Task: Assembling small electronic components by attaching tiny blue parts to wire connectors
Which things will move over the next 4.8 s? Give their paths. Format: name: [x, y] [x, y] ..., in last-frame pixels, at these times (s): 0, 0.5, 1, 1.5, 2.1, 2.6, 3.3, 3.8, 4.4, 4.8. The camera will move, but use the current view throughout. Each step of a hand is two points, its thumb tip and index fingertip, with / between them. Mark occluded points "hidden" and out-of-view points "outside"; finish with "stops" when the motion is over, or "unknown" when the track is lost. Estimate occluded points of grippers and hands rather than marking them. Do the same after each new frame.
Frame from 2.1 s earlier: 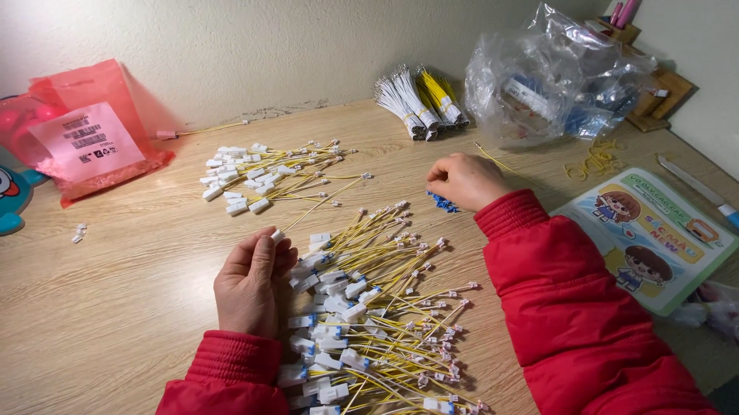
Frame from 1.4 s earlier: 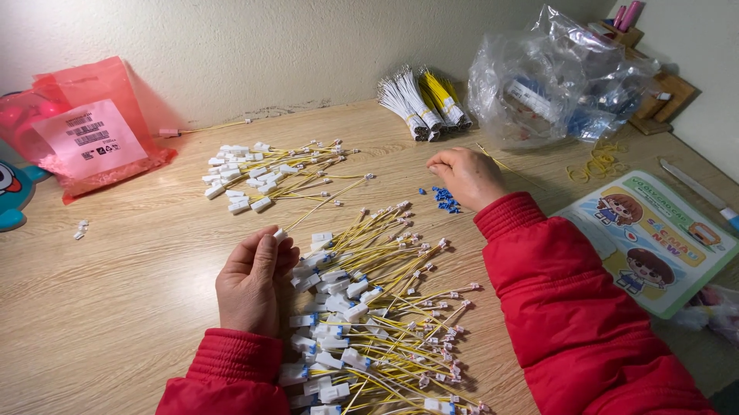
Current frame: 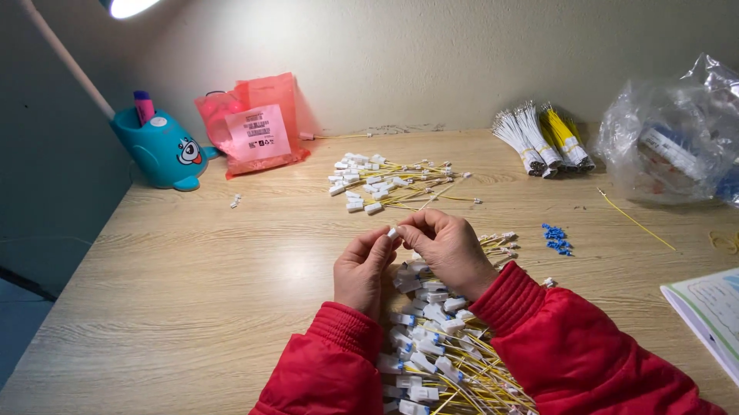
yellow wire with white connector: hidden hidden hidden hidden hidden hidden [387, 204] [387, 189] [395, 233] [393, 231]
left hand: [391, 237]/[387, 229] [384, 234]/[385, 229] [379, 234]/[384, 231] [383, 235]/[384, 232] [381, 231]/[386, 230] [382, 233]/[383, 230] [403, 246]/[404, 237] [390, 240]/[387, 226] [389, 239]/[380, 224] [369, 236]/[372, 232]
right hand: [397, 227]/[399, 225] [396, 235]/[394, 231] [394, 240]/[390, 235] [394, 246]/[392, 239] [397, 246]/[395, 236] [394, 248]/[390, 237] [387, 206]/[385, 205] [390, 181]/[392, 182] [396, 232]/[401, 231] [455, 216]/[447, 195]

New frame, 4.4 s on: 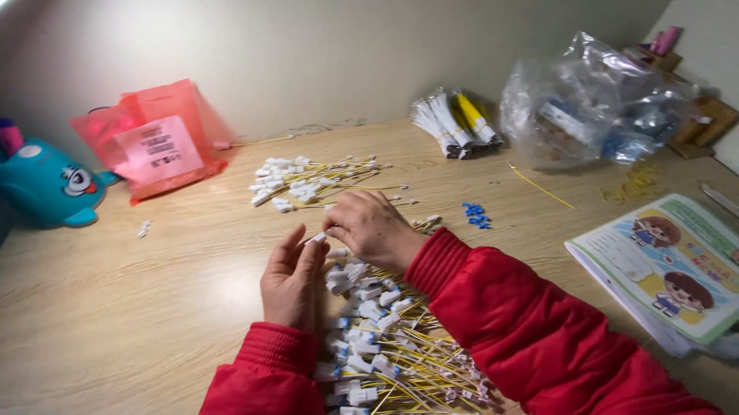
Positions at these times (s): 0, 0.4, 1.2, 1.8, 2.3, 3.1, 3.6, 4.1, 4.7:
yellow wire with white connector: [322, 235] [322, 233] [337, 228] [334, 229] [337, 228] [329, 237] [326, 241] [329, 239] [323, 242]
tiny blue plastic clip: hidden hidden hidden [427, 181] [392, 210] [336, 239] [326, 241] [326, 240] [319, 242]
left hand: [318, 242]/[307, 228] [297, 242]/[300, 237] [293, 242]/[302, 238] [294, 242]/[303, 238] [301, 238]/[307, 235] stops
right hand: [322, 234]/[328, 232] [381, 208]/[371, 188] [469, 198]/[466, 206] [432, 180]/[422, 179] [398, 213]/[390, 204] [333, 246]/[331, 232] [321, 248]/[320, 237] [325, 245]/[326, 230] [322, 251]/[315, 249]

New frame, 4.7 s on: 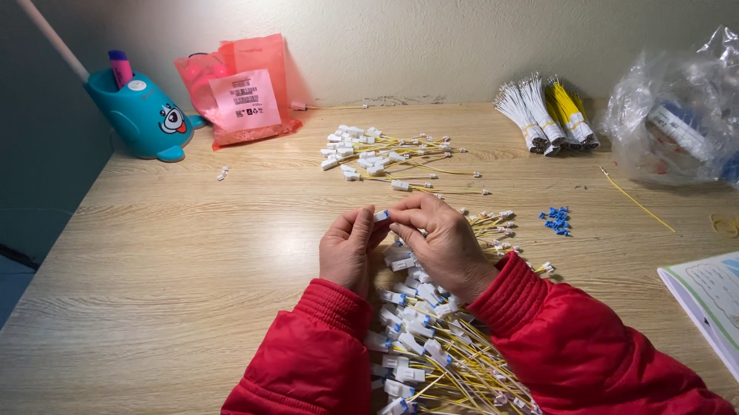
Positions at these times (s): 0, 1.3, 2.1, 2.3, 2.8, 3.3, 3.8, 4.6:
yellow wire with white connector: [432, 189] [430, 189] [413, 212] [412, 212] [412, 212] [414, 213] [414, 216] [398, 208]
tiny blue plastic clip: hidden hidden hidden hidden hidden [469, 198] [450, 210] [400, 213]
left hand: [370, 209]/[373, 210] [390, 219]/[395, 214] [371, 213]/[372, 211] [369, 212]/[372, 213] [371, 211]/[373, 213] [378, 212]/[378, 212] stops
right hand: [390, 224]/[384, 220] [445, 192]/[447, 190] [561, 182]/[559, 180] [552, 201]/[552, 204] [532, 199]/[533, 204] [472, 195]/[463, 190] [447, 217]/[440, 199] [403, 220]/[398, 206]

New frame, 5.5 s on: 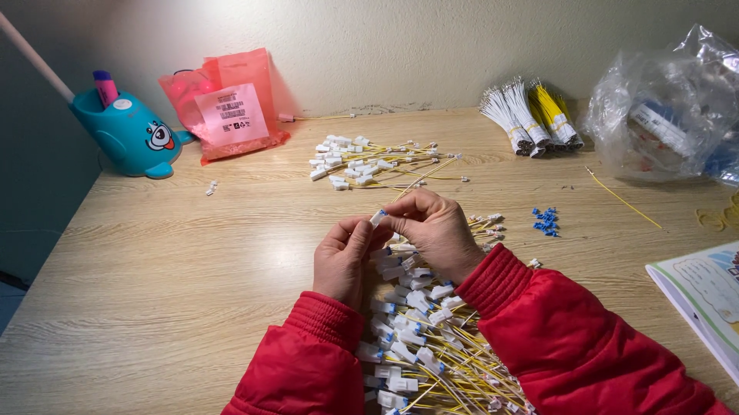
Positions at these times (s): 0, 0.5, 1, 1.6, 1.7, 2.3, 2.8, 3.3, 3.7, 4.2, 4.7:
yellow wire with white connector: [410, 188] [410, 195] [407, 195] [408, 194] [408, 194] [420, 193] [421, 195] [425, 199] [426, 198] [410, 208] [413, 208]
tiny blue plastic clip: [383, 213] [382, 215] [377, 215] [377, 217] [377, 217] [383, 220] [385, 220] [386, 222] [384, 224] [369, 217] [372, 223]
left hand: [370, 221]/[370, 218] [366, 221]/[366, 219] [362, 221]/[366, 213] [362, 224]/[366, 214] [363, 223]/[366, 214] [365, 226]/[371, 215] [365, 224]/[372, 216] [367, 226]/[373, 218] [365, 226]/[372, 217] [353, 220]/[360, 212] [359, 223]/[363, 216]
right hand: [384, 216]/[389, 206] [384, 221]/[383, 211] [383, 223]/[381, 211] [382, 223]/[379, 214] [381, 224]/[379, 215] [386, 224]/[384, 211] [384, 224]/[382, 214] [384, 227]/[383, 217] [384, 228]/[381, 223] [388, 241]/[368, 209] [401, 245]/[369, 220]

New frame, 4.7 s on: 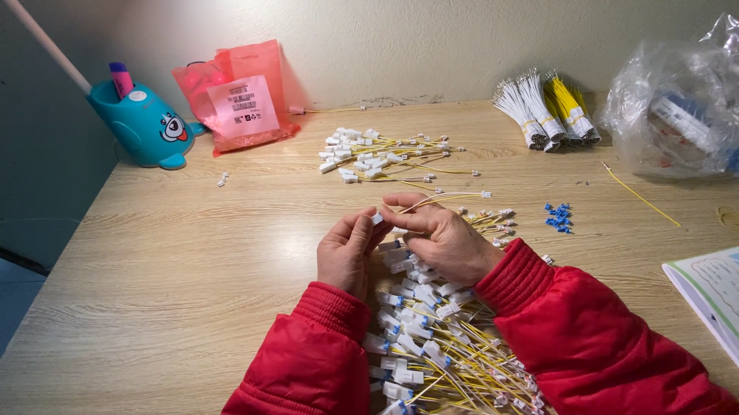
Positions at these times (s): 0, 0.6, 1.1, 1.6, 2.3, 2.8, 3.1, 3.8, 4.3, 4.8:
yellow wire with white connector: [423, 202] [412, 205] [409, 224] [405, 228] hidden hidden hidden hidden hidden hidden
yellow wire with white connector: hidden hidden hidden hidden [395, 180] [411, 165] [415, 203] [425, 199] [427, 200] [420, 191]
tiny blue plastic clip: [381, 216] [388, 212] [402, 222] hidden hidden hidden hidden hidden hidden hidden
left hand: [368, 216]/[372, 209] [373, 212]/[379, 206] [391, 223]/[390, 211] [395, 225]/[394, 216] [409, 232]/[411, 228] [395, 221]/[388, 202] [386, 216]/[377, 199] [383, 219]/[381, 209] stops
right hand: [409, 238]/[378, 213] [420, 219]/[402, 195] [408, 214]/[405, 216] [405, 227]/[402, 224] [398, 186]/[404, 180] [428, 152]/[429, 154] [452, 194]/[452, 200] [549, 204]/[549, 202] [544, 195]/[550, 201] [432, 201]/[428, 191]

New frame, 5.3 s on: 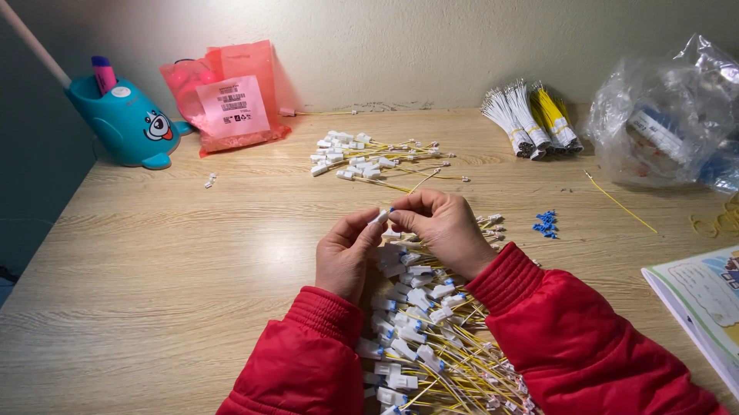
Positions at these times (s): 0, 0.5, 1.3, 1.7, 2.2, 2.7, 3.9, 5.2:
yellow wire with white connector: [410, 193] [412, 193] [389, 216] [387, 217] [387, 222] [388, 219] hidden hidden
yellow wire with white connector: hidden hidden hidden hidden hidden hidden [401, 193] [420, 206]
left hand: [379, 223]/[375, 209] [378, 223]/[373, 209] [374, 224]/[371, 212] [370, 223]/[370, 212] [370, 224]/[369, 214] [374, 223]/[375, 211] [359, 214]/[357, 200] [373, 223]/[374, 214]
right hand: [387, 215]/[392, 207] [388, 217]/[386, 211] [396, 222]/[386, 214] [396, 221]/[383, 213] [394, 226]/[381, 218] [397, 216]/[385, 216] [454, 177]/[445, 178] [542, 205]/[535, 208]

